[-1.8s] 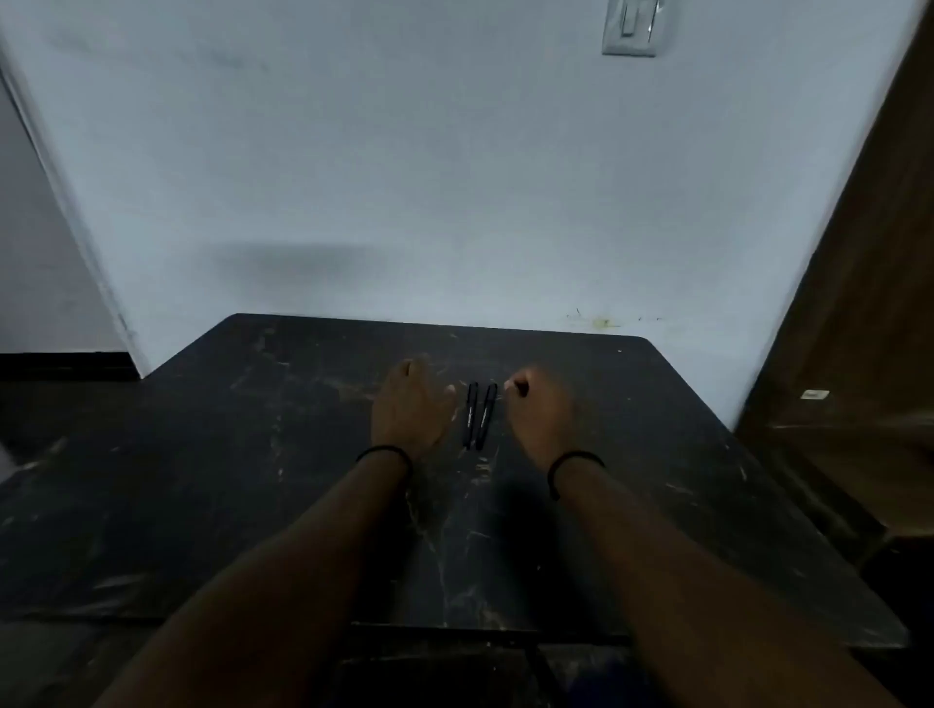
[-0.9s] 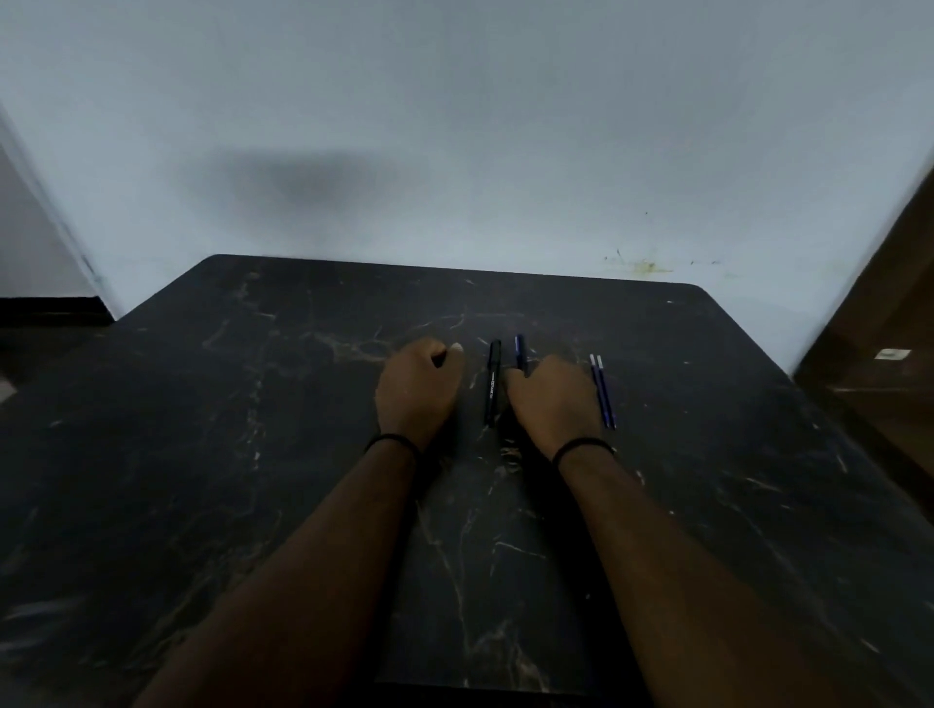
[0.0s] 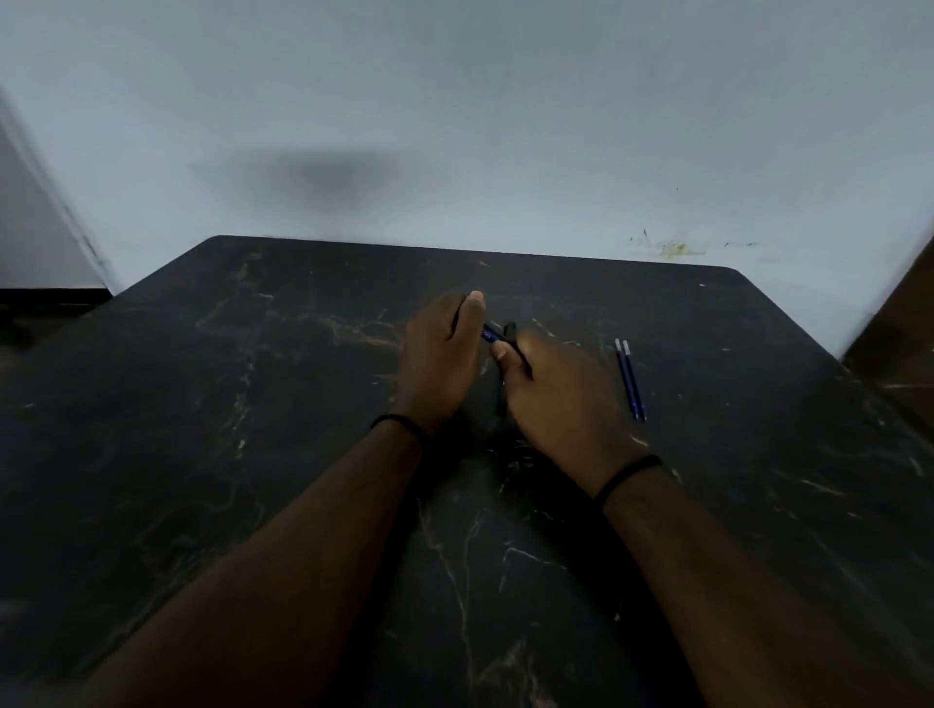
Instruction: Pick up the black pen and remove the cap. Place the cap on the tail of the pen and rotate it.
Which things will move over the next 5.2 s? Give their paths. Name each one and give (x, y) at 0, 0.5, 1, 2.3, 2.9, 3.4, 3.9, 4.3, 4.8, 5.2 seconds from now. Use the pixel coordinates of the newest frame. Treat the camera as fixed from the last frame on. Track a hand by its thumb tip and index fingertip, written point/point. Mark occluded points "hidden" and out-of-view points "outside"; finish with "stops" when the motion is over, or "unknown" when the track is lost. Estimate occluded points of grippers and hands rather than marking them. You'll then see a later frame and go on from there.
black pen barrel: (508, 346) (506, 357) (526, 341) (494, 335) (492, 330) (502, 347) (500, 348) (520, 355) (557, 338) (555, 343)
black pen cap: (489, 333) (474, 334) (404, 342) hidden hidden hidden hidden hidden hidden hidden
black pen grip with blue tip: hidden hidden (504, 321) (474, 303) (473, 302) (478, 306) (480, 311) (473, 313) hidden hidden
blue ink refill: hidden hidden hidden hidden hidden hidden hidden (496, 338) (536, 301) (539, 306)
left hand: (471, 295)/(474, 338) (453, 301)/(456, 335) (418, 332)/(399, 364) (485, 299)/(507, 310) (488, 294)/(493, 302) (488, 297)/(496, 302) (483, 298)/(493, 307) (473, 287)/(483, 302) (465, 318)/(436, 366) (452, 356)/(434, 366)
right hand: (497, 342)/(517, 375) (479, 340)/(516, 387) (514, 341)/(522, 359) (493, 342)/(485, 364) (502, 331)/(492, 339) (516, 326)/(489, 343) (511, 334)/(486, 354) (496, 344)/(497, 352) (538, 315)/(534, 332) (534, 317)/(538, 336)

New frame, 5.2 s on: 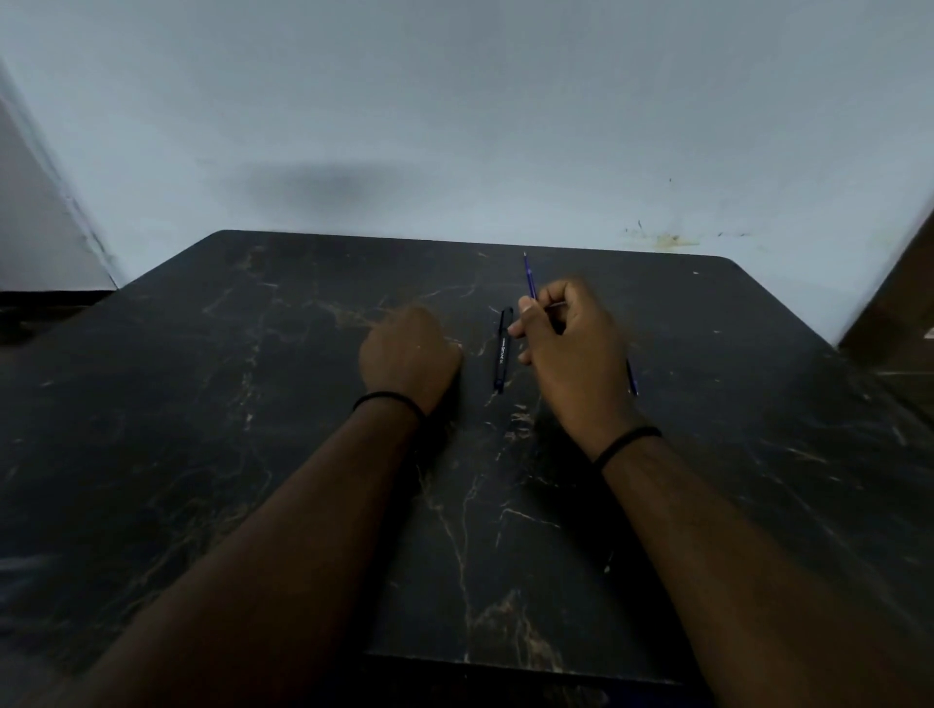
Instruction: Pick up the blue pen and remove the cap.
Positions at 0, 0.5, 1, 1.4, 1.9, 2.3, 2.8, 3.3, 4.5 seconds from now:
black pen barrel: (547, 317) (546, 357) (533, 317) (530, 312) (527, 310) (519, 301) (473, 282) (468, 280) (478, 283)
blue ink refill: (531, 282) (574, 258) (652, 235) (652, 316) (649, 332) (645, 349) (639, 377) stops
blue ink refill: (619, 359) (619, 359) (619, 359) (619, 359) (619, 359) (619, 359) (619, 359) (619, 359) (580, 341)
left hand: (450, 338)/(432, 348) (535, 349)/(537, 332) (533, 340)/(529, 351) (533, 332)/(523, 342) (531, 329)/(520, 342) (523, 320)/(513, 330) (483, 291)/(480, 310) (478, 291)/(475, 306) (484, 297)/(481, 316)
right hand: (527, 294)/(532, 312) (550, 270)/(561, 286) (641, 227)/(644, 234) (645, 316)/(647, 339) (635, 324)/(643, 347) (652, 307)/(650, 333) (531, 320)/(540, 334) (486, 339)/(514, 349) (591, 340)/(606, 347)

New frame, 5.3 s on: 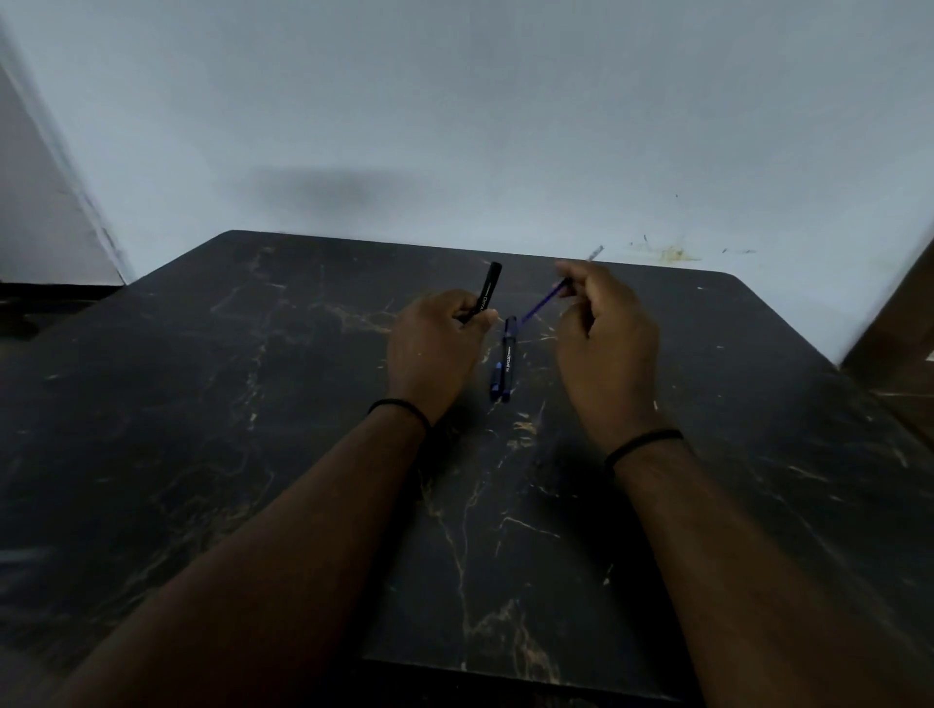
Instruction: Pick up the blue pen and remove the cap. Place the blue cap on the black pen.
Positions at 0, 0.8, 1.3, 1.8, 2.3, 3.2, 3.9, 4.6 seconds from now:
black pen barrel: (486, 292) (499, 306) (516, 309) (548, 319) (550, 321) (519, 348) (515, 350) (524, 347)
black pen grip with blue tip: (495, 384) (495, 384) (495, 384) (495, 384) (473, 353) (434, 295) (441, 294) (456, 294)
blue ink refill: (560, 286) (593, 273) (551, 270) (583, 257) (583, 258) (481, 321) (475, 326) (487, 322)
left hand: (491, 307)/(483, 323) (498, 317)/(494, 314) (516, 321)/(516, 310) (503, 342)/(472, 369) (486, 358)/(457, 370) (418, 276)/(432, 285) (425, 275)/(439, 288) (453, 280)/(456, 297)
right hand: (575, 304)/(561, 267) (574, 272)/(561, 270) (530, 291)/(531, 297) (556, 287)/(557, 300) (558, 288)/(559, 300) (498, 338)/(496, 346) (495, 342)/(496, 347) (505, 341)/(508, 356)

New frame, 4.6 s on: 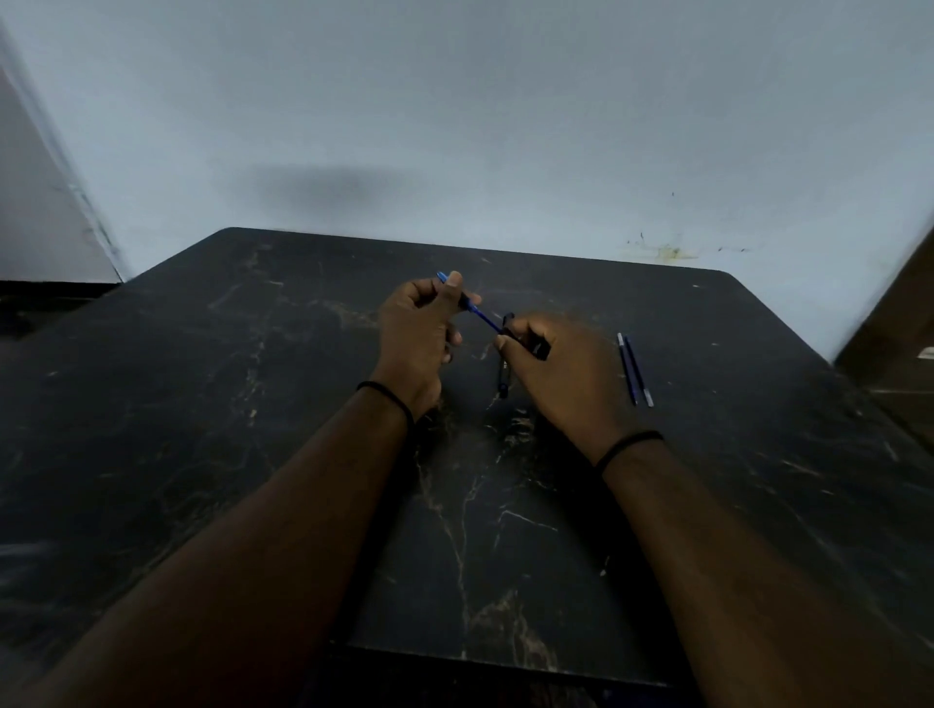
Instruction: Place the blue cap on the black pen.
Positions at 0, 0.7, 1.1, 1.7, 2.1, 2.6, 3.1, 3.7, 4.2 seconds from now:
black pen grip with blue tip: (455, 290) (483, 302) stops
left hand: (452, 277)/(455, 294) (481, 288)/(476, 305) (485, 291)/(480, 308) stops
right hand: (503, 338)/(506, 352) (508, 336)/(518, 322) (507, 332)/(518, 330) (512, 331)/(516, 327) (512, 327)/(514, 323) (507, 331)/(507, 318) (508, 336)/(518, 332) (508, 322)/(511, 336) (503, 336)/(518, 328)

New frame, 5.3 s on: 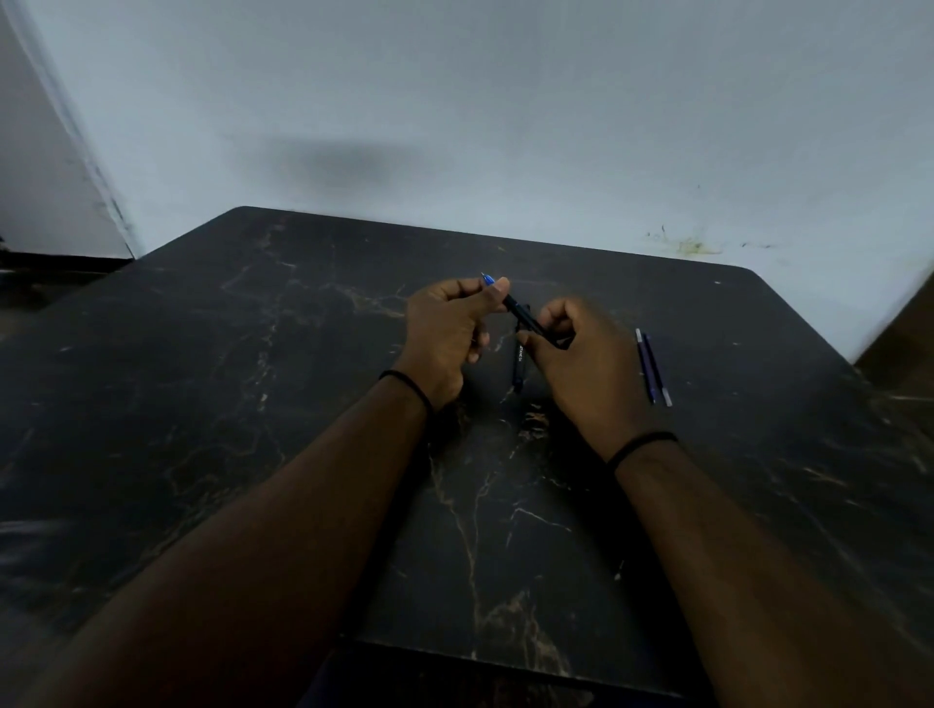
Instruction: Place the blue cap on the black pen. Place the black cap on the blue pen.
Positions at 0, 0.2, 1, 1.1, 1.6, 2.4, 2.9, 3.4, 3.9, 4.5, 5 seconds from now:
black pen barrel: (534, 324) (532, 321) (521, 317) (526, 313) (545, 316) (508, 327) (520, 315) (521, 321) (531, 318) (560, 333) (541, 338)
black pen: (520, 356) (520, 356) (520, 356) (520, 356) (520, 356) (520, 356) (520, 356) (520, 356) (520, 356) (502, 312) (486, 303)
black pen cap: hidden hidden hidden hidden hidden (444, 265) (478, 274) (489, 297) (502, 295) (548, 318) (535, 323)
black pen grip with blue tip: (501, 293) (500, 290) (493, 284) (498, 282) (510, 287) (475, 304) hidden hidden hidden hidden hidden
black pen cap: hidden hidden hidden hidden (525, 315) (525, 315) hidden hidden hidden (500, 308) (480, 284)
left hand: (500, 286)/(496, 298) (498, 284)/(494, 296) (493, 276)/(502, 281) (468, 250)/(479, 271) (439, 320)/(413, 331) (437, 265)/(458, 272) (471, 281)/(471, 264) (473, 280)/(484, 275) (484, 282)/(485, 269) (507, 333)/(490, 342) (489, 312)/(476, 338)
right hand: (523, 332)/(535, 328) (526, 324)/(530, 338) (513, 326)/(519, 330) (519, 321)/(527, 327) (534, 316)/(541, 328) (503, 332)/(510, 335) (517, 321)/(523, 332) (513, 324)/(521, 339) (525, 318)/(533, 336) (561, 335)/(579, 325) (554, 338)/(568, 353)

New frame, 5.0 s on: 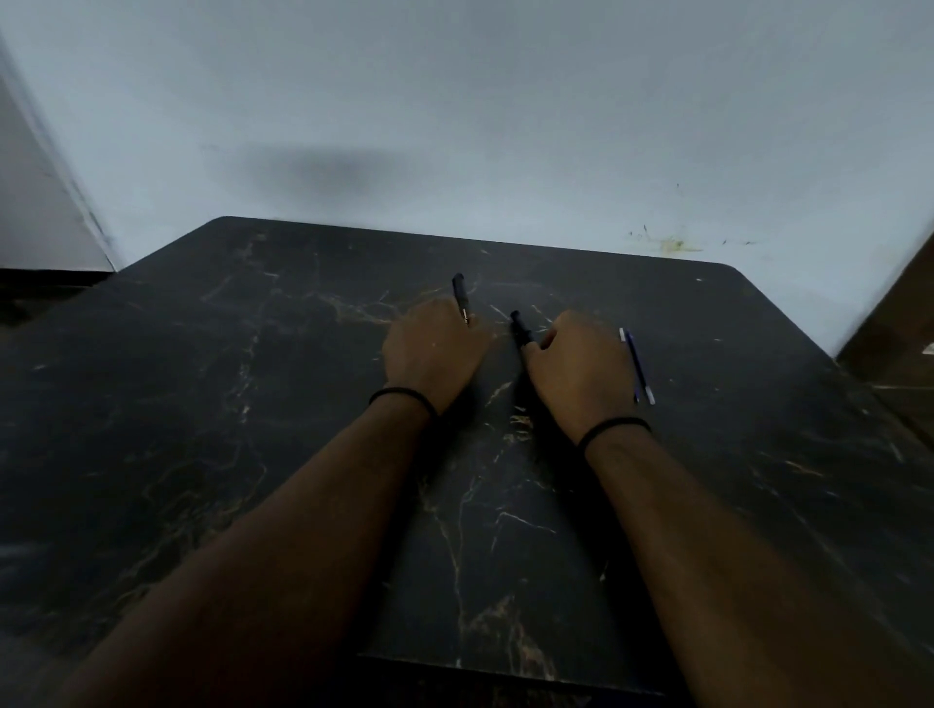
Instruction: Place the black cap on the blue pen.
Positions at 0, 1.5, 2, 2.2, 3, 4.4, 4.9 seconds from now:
black pen: (464, 308) (484, 323) (481, 326) (478, 324) (528, 316) (485, 310) (489, 322)
black pen cap: (460, 289) (472, 311) (468, 317) (465, 316) (441, 336) (463, 324) hidden
left hand: (472, 317)/(459, 343) (460, 260)/(462, 317) (458, 262)/(455, 328) (455, 263)/(451, 327) (428, 289)/(424, 335) (478, 278)/(495, 287) (484, 276)/(483, 292)
right hand: (537, 340)/(551, 355) (474, 317)/(479, 332) (476, 318)/(490, 360) (470, 317)/(503, 364) (527, 303)/(534, 349) (491, 316)/(471, 340) (470, 328)/(483, 335)

